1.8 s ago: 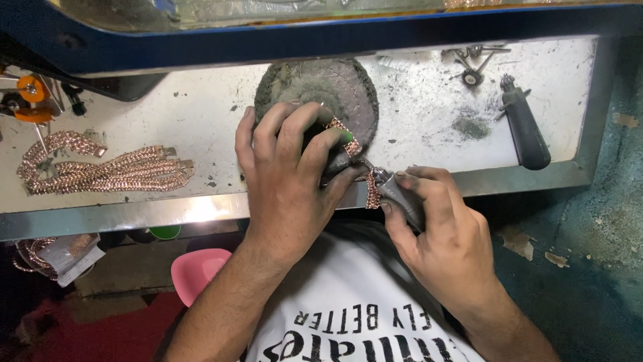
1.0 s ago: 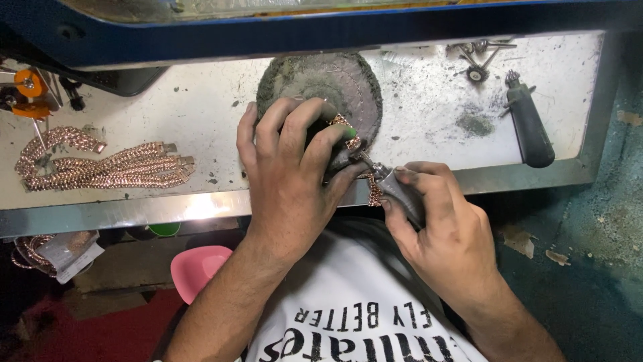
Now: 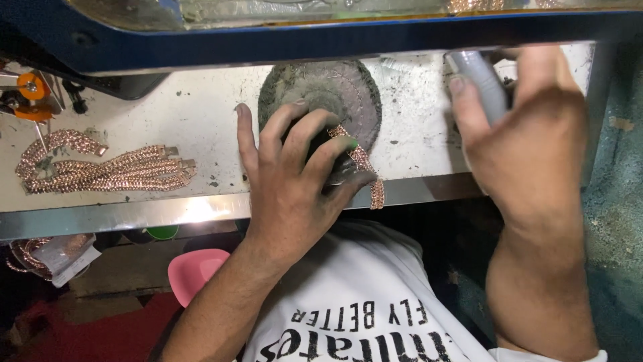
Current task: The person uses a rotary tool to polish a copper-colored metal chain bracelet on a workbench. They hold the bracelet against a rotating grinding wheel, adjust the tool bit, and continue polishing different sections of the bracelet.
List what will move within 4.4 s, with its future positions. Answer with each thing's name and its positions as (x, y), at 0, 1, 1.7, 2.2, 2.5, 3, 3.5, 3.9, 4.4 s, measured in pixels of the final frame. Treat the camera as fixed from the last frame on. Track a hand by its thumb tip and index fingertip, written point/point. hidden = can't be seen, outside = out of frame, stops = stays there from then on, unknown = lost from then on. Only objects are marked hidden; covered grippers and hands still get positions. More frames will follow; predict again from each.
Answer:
gray rotary tool handpiece: (482, 85) (402, 197) (400, 195) (405, 195) (466, 104) (414, 195) (404, 197) stops
left hand: (374, 171)/(346, 142) (357, 160)/(344, 139) (360, 161)/(344, 138) (361, 163)/(346, 139) (371, 164)/(347, 140) (359, 157)/(343, 138) (359, 159)/(343, 138) stops
right hand: (458, 87)/(497, 64) (389, 203)/(407, 185) (388, 202)/(406, 183) (394, 202)/(412, 177) (443, 101)/(481, 78) (395, 203)/(423, 184) (388, 201)/(409, 185) stops

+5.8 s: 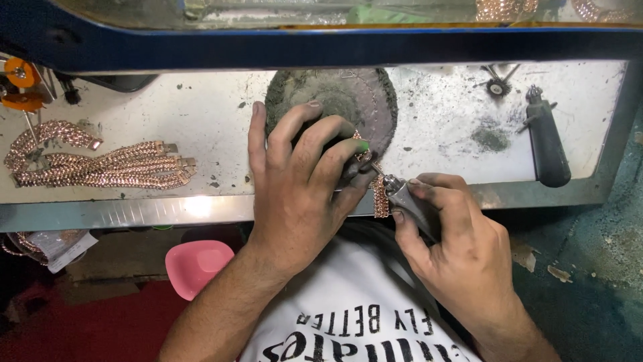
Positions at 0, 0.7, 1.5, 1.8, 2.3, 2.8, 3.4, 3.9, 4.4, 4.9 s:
gray rotary tool handpiece: (414, 207) (412, 204) (489, 111) (424, 206) (415, 208) (413, 206) (417, 202) (408, 203) (503, 96) (426, 202)
copper chain bracelet: (366, 158) (367, 158) (369, 162) (367, 159) (364, 156) (365, 156) (365, 156) (365, 157) (368, 182) (366, 163)
left hand: (371, 164)/(355, 146) (373, 164)/(356, 144) (381, 173)/(358, 147) (367, 164)/(352, 148) (364, 165)/(352, 147) (367, 165)/(347, 128) (369, 164)/(345, 125) (367, 164)/(347, 126) (375, 166)/(360, 156) (374, 166)/(354, 151)
right hand: (401, 214)/(422, 194) (402, 211)/(421, 187) (460, 107)/(509, 85) (408, 212)/(441, 189) (399, 210)/(421, 195) (398, 209)/(419, 190) (399, 209)/(427, 183) (395, 206)/(416, 189) (480, 99)/(520, 71) (412, 207)/(444, 185)

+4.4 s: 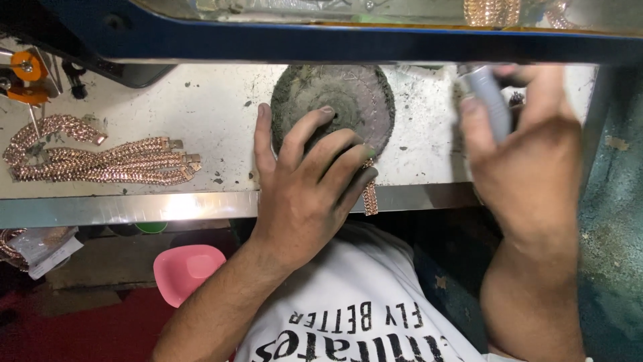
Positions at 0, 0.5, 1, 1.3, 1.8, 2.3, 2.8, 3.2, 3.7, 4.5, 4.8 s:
gray rotary tool handpiece: (489, 101) (423, 197) (409, 198) (406, 196) (408, 194) (407, 193) (404, 192) (482, 179) (522, 2) outside outside
copper chain bracelet: (369, 179) (367, 161) (365, 160) (364, 160) (366, 161) (367, 161) (366, 160) (368, 162) (370, 174) (470, 198) (465, 212)
left hand: (374, 165)/(361, 154) (374, 164)/(356, 149) (363, 168)/(347, 140) (368, 167)/(348, 140) (369, 168)/(348, 139) (370, 168)/(349, 139) (369, 166)/(348, 137) (373, 171)/(348, 142) (371, 168)/(362, 143) (407, 226)/(403, 179) (377, 246)/(359, 204)
right hand: (469, 104)/(504, 78) (408, 204)/(438, 183) (396, 206)/(418, 188) (396, 203)/(412, 187) (394, 204)/(416, 182) (392, 204)/(413, 182) (391, 202)/(406, 180) (459, 181)/(473, 160) (499, 10)/outside (540, 209)/(544, 174) (553, 234)/(596, 204)

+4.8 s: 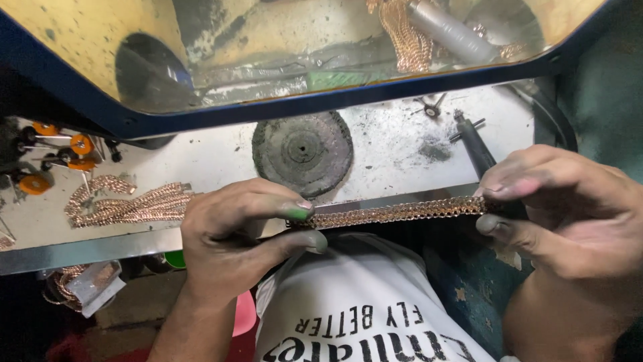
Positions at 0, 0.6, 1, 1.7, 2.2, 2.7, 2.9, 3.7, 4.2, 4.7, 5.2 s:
gray rotary tool handpiece: (450, 33) (450, 33) (450, 33) (450, 33) (450, 33) (450, 33) (450, 33) (450, 33) (450, 33) (423, 85) (402, 125)
copper chain bracelet: (394, 213) (373, 151) (363, 160) (357, 157) (363, 163) (363, 165) (365, 163) (341, 162) (302, 156) (288, 148) (281, 141)
left hand: (322, 247)/(301, 215) (308, 179)/(289, 157) (301, 178)/(291, 160) (299, 175)/(284, 158) (296, 180)/(280, 163) (294, 181)/(277, 160) (295, 177)/(280, 158) (276, 174)/(254, 163) (277, 187)/(256, 168) (345, 187)/(331, 163) (341, 178)/(319, 173)
right hand: (481, 224)/(508, 195) (435, 143)/(464, 129) (427, 154)/(449, 135) (429, 151)/(446, 139) (439, 172)/(478, 135) (432, 166)/(471, 145) (435, 185)/(467, 157) (425, 177)/(433, 162) (428, 129)/(447, 107) unknown

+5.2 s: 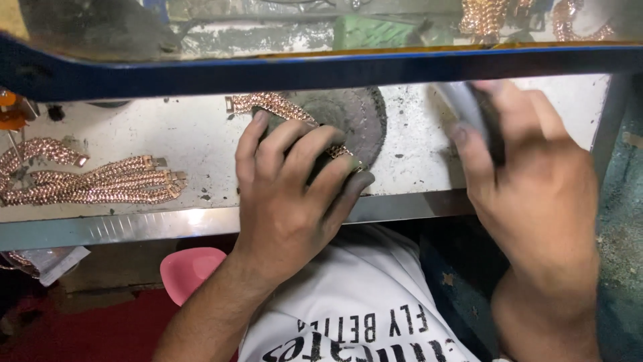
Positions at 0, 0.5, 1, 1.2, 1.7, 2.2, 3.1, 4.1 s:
gray rotary tool handpiece: (470, 113) (414, 209) (401, 210) (400, 211) (397, 209) (398, 210) outside outside
copper chain bracelet: (296, 116) (294, 112) (295, 112) (295, 110) (297, 111) (297, 111) (279, 118) (98, 205)
left hand: (370, 171)/(345, 163) (362, 172)/(347, 161) (361, 173)/(343, 151) (362, 176)/(342, 152) (360, 173)/(343, 151) (362, 171)/(344, 150) (364, 197)/(352, 185) outside/(17, 216)
right hand: (474, 119)/(499, 88) (409, 229)/(434, 199) (401, 222)/(411, 203) (402, 222)/(408, 202) (397, 222)/(406, 198) (401, 223)/(402, 197) (526, 8)/outside (199, 217)/(194, 216)

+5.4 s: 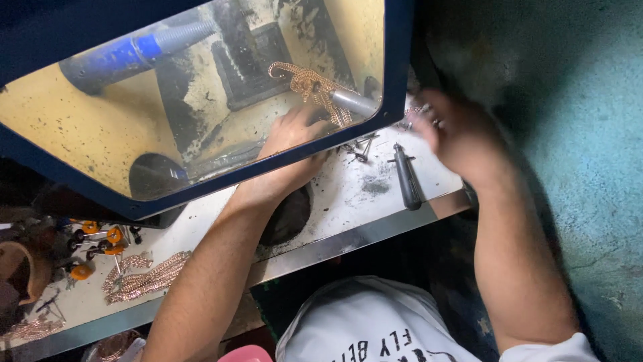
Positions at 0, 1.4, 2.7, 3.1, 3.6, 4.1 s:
gray rotary tool handpiece: (354, 103) (354, 103) (354, 103) (354, 103) (381, 97) (424, 204)
copper chain bracelet: (422, 114) (333, 213) (247, 220) (258, 218) (267, 215) (271, 217)
left hand: (326, 145)/(329, 131) (299, 232)/(302, 221) (197, 240)/(197, 236) (247, 254)/(241, 235) (272, 238)/(273, 222) (294, 166)/(290, 144)
right hand: (405, 118)/(411, 102) (355, 209)/(363, 177) (294, 207)/(280, 192) (344, 168)/(346, 145) (374, 117)/(398, 91) (411, 208)/(421, 177)

